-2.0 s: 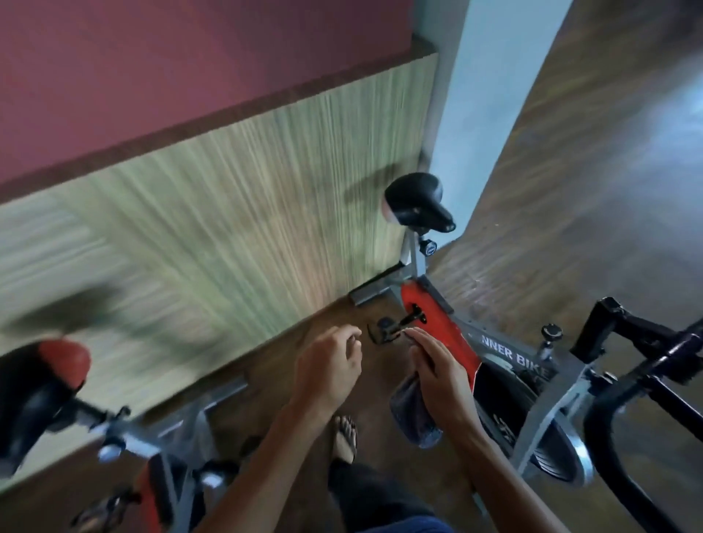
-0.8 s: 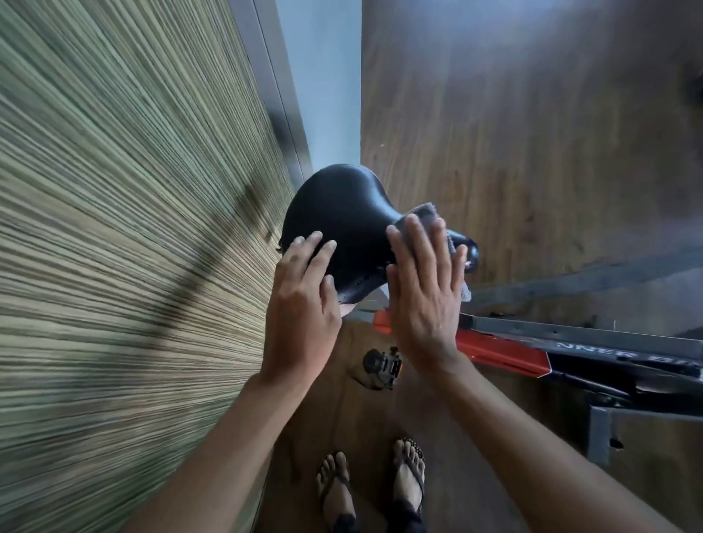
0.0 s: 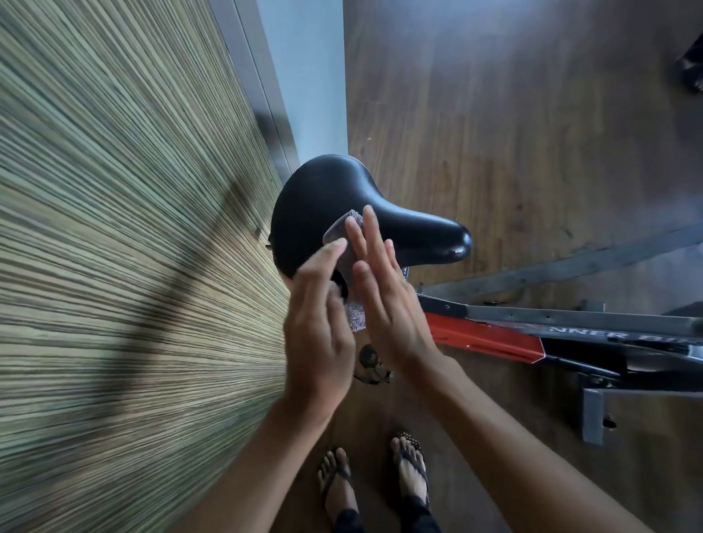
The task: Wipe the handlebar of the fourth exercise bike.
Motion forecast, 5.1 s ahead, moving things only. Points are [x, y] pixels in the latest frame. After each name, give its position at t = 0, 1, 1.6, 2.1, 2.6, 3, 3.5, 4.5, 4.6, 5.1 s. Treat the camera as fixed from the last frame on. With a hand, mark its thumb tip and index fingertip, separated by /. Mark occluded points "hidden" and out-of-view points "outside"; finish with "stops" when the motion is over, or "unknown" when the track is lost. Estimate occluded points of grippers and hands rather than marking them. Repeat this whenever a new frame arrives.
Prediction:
grey cleaning cloth: [349, 258] [330, 291] [321, 270] [344, 258] [379, 253] [428, 276] [444, 252] [411, 368] [417, 441] hidden
left hand: [328, 275]/[330, 242] [325, 289]/[292, 267] [325, 260]/[290, 239] [302, 238]/[305, 193] [322, 254]/[325, 225] [345, 257]/[339, 221] [333, 254]/[325, 221] [272, 324]/[274, 269] [207, 424]/[205, 344] unknown
right hand: [359, 259]/[357, 209] [403, 229]/[394, 208] [385, 240]/[377, 212] [354, 206]/[335, 188] [371, 244]/[370, 206] [460, 234]/[458, 210] [375, 197]/[382, 194] [386, 269]/[369, 224] [360, 319]/[332, 268] unknown

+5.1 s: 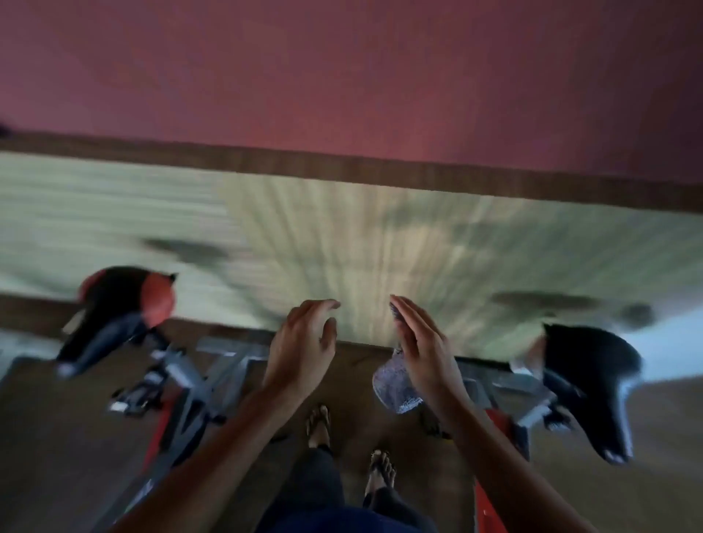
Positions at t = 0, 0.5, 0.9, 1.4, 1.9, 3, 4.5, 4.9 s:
grey cleaning cloth: [397, 376] [144, 446] [78, 420] [80, 390] [88, 372] [108, 340] [163, 327] [103, 355]
left hand: [328, 321]/[336, 304] [34, 433]/[48, 412] [18, 387]/[30, 367] [49, 376]/[54, 361] [58, 377]/[54, 363] [62, 378]/[52, 363] [126, 346]/[98, 338] [100, 379]/[77, 368]
right hand: [396, 319]/[390, 298] [109, 395]/[105, 378] [79, 372]/[78, 356] [73, 360]/[71, 345] [77, 362]/[65, 346] [104, 342]/[85, 328] [148, 315]/[136, 303] [99, 355]/[79, 337]

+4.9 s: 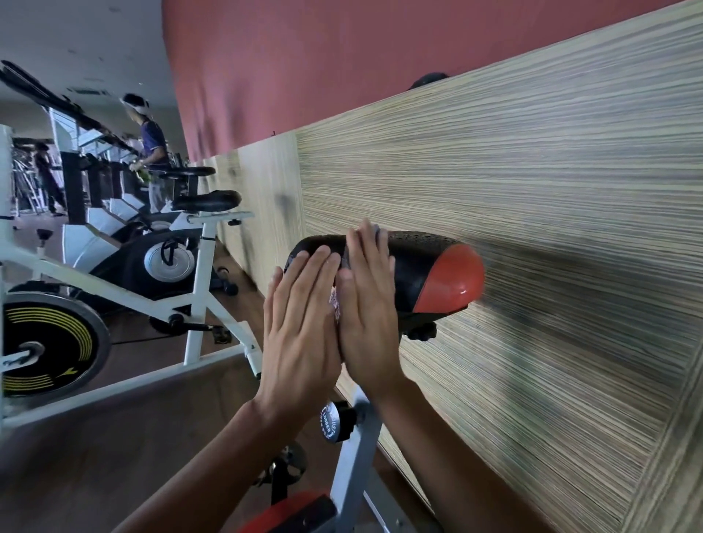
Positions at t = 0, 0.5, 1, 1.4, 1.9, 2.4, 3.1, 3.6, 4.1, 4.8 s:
grey cleaning cloth: [351, 280] [344, 261] [331, 299] [344, 299] [355, 297] [403, 324] [488, 271] [427, 226] [408, 227] [416, 236]
left hand: [323, 300]/[323, 253] [378, 285]/[366, 238] [316, 258]/[298, 224] [401, 283]/[391, 239] [311, 270]/[315, 236] [373, 290]/[345, 237] [364, 304]/[351, 240] [351, 282]/[348, 233] [366, 279]/[345, 243] [355, 296]/[345, 239]
right hand: [351, 270]/[356, 230] [404, 251]/[396, 222] [390, 264]/[377, 250] [412, 266]/[399, 242] [343, 264]/[362, 231] [411, 290]/[407, 253] [474, 264]/[480, 224] [417, 228]/[420, 224] [396, 215]/[398, 223] [402, 224]/[394, 229]

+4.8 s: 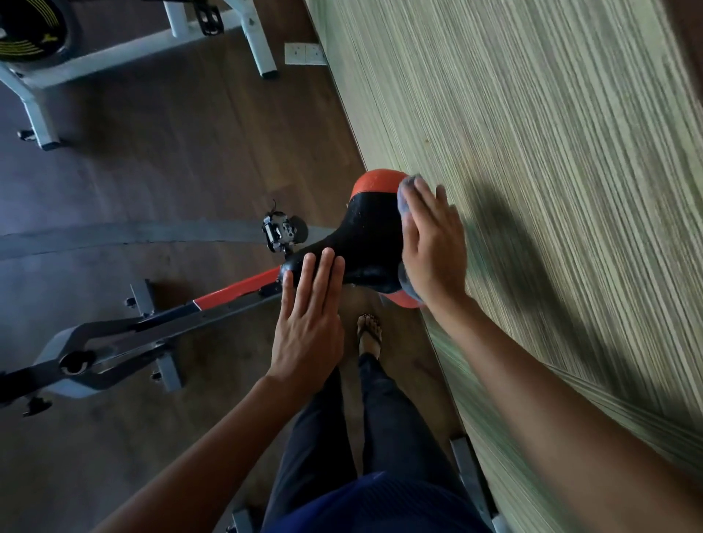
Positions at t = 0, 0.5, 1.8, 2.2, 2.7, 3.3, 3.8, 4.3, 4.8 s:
grey cleaning cloth: [411, 225] [382, 222] [326, 290] [351, 251] [372, 240] [409, 224] [420, 282] [412, 235] [384, 252]
left hand: [327, 312]/[330, 258] [327, 314]/[331, 259] [314, 260]/[288, 238] [393, 243]/[369, 213] [322, 279]/[307, 244] [317, 292]/[336, 248] [316, 291]/[337, 247] [337, 272]/[334, 238] [339, 271]/[334, 238]
right hand: [404, 208]/[402, 181] [372, 221]/[370, 191] [422, 227]/[420, 197] [425, 225]/[420, 195] [343, 231]/[348, 206] [396, 159]/[389, 166] [456, 237]/[451, 226] [371, 202]/[380, 174] [375, 230]/[372, 202]

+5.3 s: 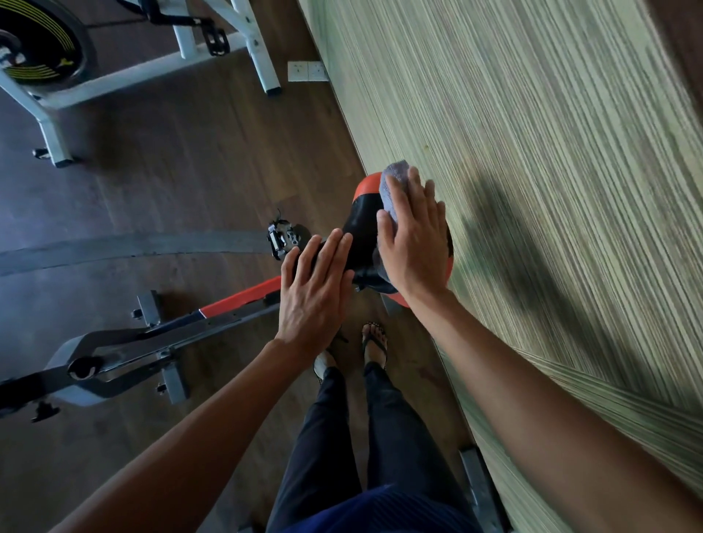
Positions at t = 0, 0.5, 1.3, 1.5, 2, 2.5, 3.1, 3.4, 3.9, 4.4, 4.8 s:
grey cleaning cloth: [398, 209] [398, 220] [282, 338] [178, 492] outside outside outside outside outside outside outside
left hand: [342, 268]/[338, 236] [344, 268]/[338, 237] [191, 433]/[192, 406] outside outside outside outside outside outside outside outside
right hand: [388, 212]/[398, 179] [386, 222]/[402, 194] [256, 338]/[233, 318] [138, 513]/[104, 504] outside outside outside outside outside outside outside

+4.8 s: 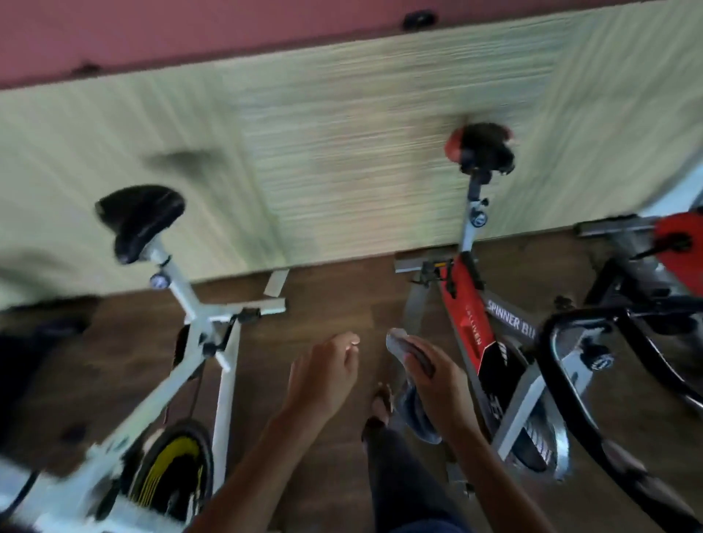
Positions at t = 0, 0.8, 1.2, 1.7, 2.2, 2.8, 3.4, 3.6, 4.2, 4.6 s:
grey cleaning cloth: [412, 385] [429, 180] [488, 145] [492, 150] [476, 136] [473, 150] [459, 142] [457, 140] [465, 138] [477, 126]
left hand: [355, 342]/[359, 331] [420, 154]/[426, 159] [458, 148]/[469, 143] [463, 139]/[475, 135] [461, 141]/[473, 138] [468, 163]/[474, 141] [455, 144]/[463, 136] [455, 137]/[460, 132] [477, 143]/[489, 130] [487, 114]/[499, 116]
right hand: [407, 353]/[400, 334] [441, 171]/[451, 165] [483, 148]/[496, 142] [480, 162]/[497, 146] [466, 150]/[484, 140] [491, 146]/[501, 140] [491, 147]/[501, 140] [491, 147]/[501, 141] [491, 147]/[497, 142] [489, 115]/[498, 119]

